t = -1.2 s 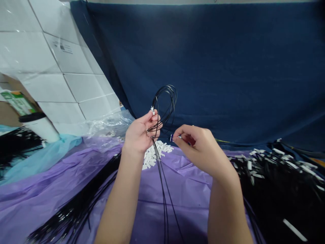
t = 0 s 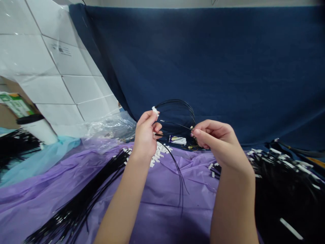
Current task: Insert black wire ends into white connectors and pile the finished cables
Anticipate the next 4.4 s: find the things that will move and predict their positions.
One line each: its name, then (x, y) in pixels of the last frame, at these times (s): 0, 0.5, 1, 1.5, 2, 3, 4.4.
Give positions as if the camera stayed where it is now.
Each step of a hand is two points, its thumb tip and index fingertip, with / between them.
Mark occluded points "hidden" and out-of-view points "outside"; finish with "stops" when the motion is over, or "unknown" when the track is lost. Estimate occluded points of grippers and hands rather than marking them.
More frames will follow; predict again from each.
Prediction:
black wire cable with white connectors: (174, 122) (178, 122) (179, 121) (179, 123) (181, 125) (170, 124) (175, 123)
left hand: (158, 113)/(156, 116) (164, 113)/(165, 113) (165, 114)/(167, 115) (168, 116)/(170, 118) (173, 118)/(174, 120) (156, 112)/(156, 113) (165, 113)/(164, 116)
right hand: (193, 131)/(194, 135) (190, 124)/(190, 128) (192, 125)/(191, 127) (190, 125)/(186, 126) (186, 126)/(182, 129) (184, 138)/(183, 141) (188, 120)/(186, 117)

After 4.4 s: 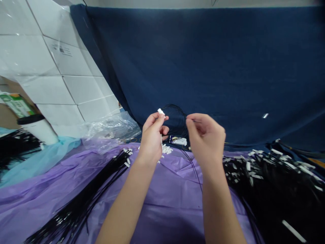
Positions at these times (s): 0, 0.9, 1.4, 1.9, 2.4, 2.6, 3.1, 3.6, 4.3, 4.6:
black wire cable with white connectors: (176, 123) (184, 123) (189, 123) (190, 123) (189, 121) (187, 121) (191, 122) (194, 122) stops
left hand: (167, 113)/(165, 117) (171, 114)/(172, 114) (174, 115)/(176, 116) (175, 115)/(178, 116) (176, 115)/(178, 117) (174, 115)/(175, 116) (178, 116)/(179, 115) (181, 118)/(182, 115) (176, 117)/(177, 114) (176, 116)/(177, 114)
right hand: (189, 120)/(187, 117) (192, 126)/(189, 136) (183, 132)/(191, 147) (184, 130)/(180, 142) (187, 126)/(185, 132) (189, 125)/(186, 135) (189, 125)/(187, 139) (193, 126)/(196, 140) (187, 124)/(194, 134) (187, 122)/(194, 134)

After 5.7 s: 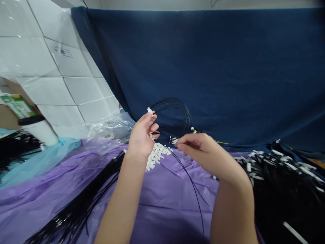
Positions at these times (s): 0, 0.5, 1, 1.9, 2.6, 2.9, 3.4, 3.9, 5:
black wire cable with white connectors: (172, 122) (171, 121) (169, 119) (163, 116) (163, 116) (162, 117) (158, 118) (176, 118) (180, 120)
left hand: (153, 112)/(153, 115) (152, 112)/(152, 113) (150, 110)/(152, 112) (147, 109)/(148, 110) (146, 109)/(147, 109) (143, 109)/(143, 110) (139, 114)/(140, 117) (163, 112)/(164, 113) (167, 115)/(168, 115)
right hand: (180, 147)/(179, 154) (173, 160)/(176, 167) (174, 160)/(177, 164) (169, 179)/(167, 174) (174, 177)/(174, 181) (187, 138)/(184, 142) (213, 114)/(220, 105) (187, 118)/(190, 123) (190, 121)/(192, 124)

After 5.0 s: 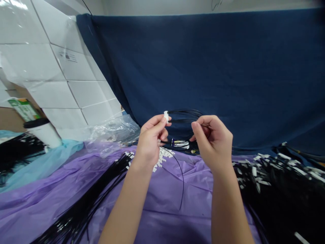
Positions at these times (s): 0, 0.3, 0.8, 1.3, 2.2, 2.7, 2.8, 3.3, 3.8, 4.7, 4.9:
black wire cable with white connectors: (183, 123) (186, 123) (184, 124) (172, 123) (162, 120) (181, 119) (182, 119) (186, 119) stops
left hand: (169, 118)/(170, 119) (172, 119)/(176, 120) (171, 118)/(173, 119) (154, 115)/(153, 117) (149, 114)/(147, 117) (164, 116)/(165, 117) (165, 116)/(165, 118) (166, 116)/(167, 116) (167, 116)/(167, 116) (165, 115)/(163, 114) (165, 115)/(164, 114)
right hand: (193, 125)/(194, 127) (186, 128)/(184, 132) (189, 127)/(187, 122) (182, 133)/(179, 151) (251, 115)/(218, 120) (188, 121)/(185, 136) (188, 122)/(185, 137) (188, 122)/(186, 138) (187, 123)/(188, 141) (183, 126)/(185, 146) (182, 126)/(184, 146)

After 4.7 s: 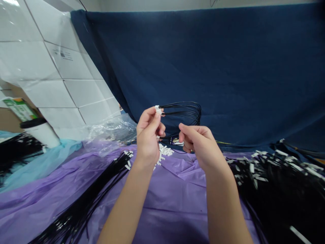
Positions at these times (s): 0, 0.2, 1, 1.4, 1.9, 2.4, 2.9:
black wire cable with white connectors: (181, 115) (181, 115) (186, 116) (188, 117) (190, 117) (191, 119) (186, 125)
left hand: (162, 113)/(160, 112) (162, 113)/(161, 112) (166, 113)/(167, 112) (168, 115)/(168, 113) (171, 115)/(172, 114) (172, 116)/(174, 117) (171, 117)/(173, 118)
right hand: (179, 123)/(182, 144) (179, 124)/(181, 144) (185, 120)/(194, 133) (185, 121)/(196, 137) (183, 119)/(175, 127) (180, 123)/(172, 130) (186, 132)/(199, 115)

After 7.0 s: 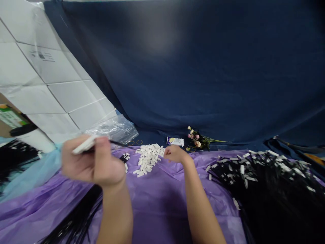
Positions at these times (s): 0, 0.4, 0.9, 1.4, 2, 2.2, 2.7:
black wire cable with white connector: (104, 142) (173, 158) (179, 151) (174, 155) (168, 154) (167, 154) (165, 155)
small white connector: hidden (201, 131) (188, 136) (174, 138) (169, 133) stops
left hand: (115, 129)/(122, 136) (168, 132)/(167, 131) (170, 135)/(172, 137) (169, 136)/(172, 138) (167, 132)/(165, 136) stops
right hand: (161, 154)/(162, 153) (204, 136)/(204, 136) (193, 135)/(189, 134) (178, 135)/(177, 136) (170, 144)/(168, 145) (168, 144)/(165, 146) (167, 142)/(168, 147)

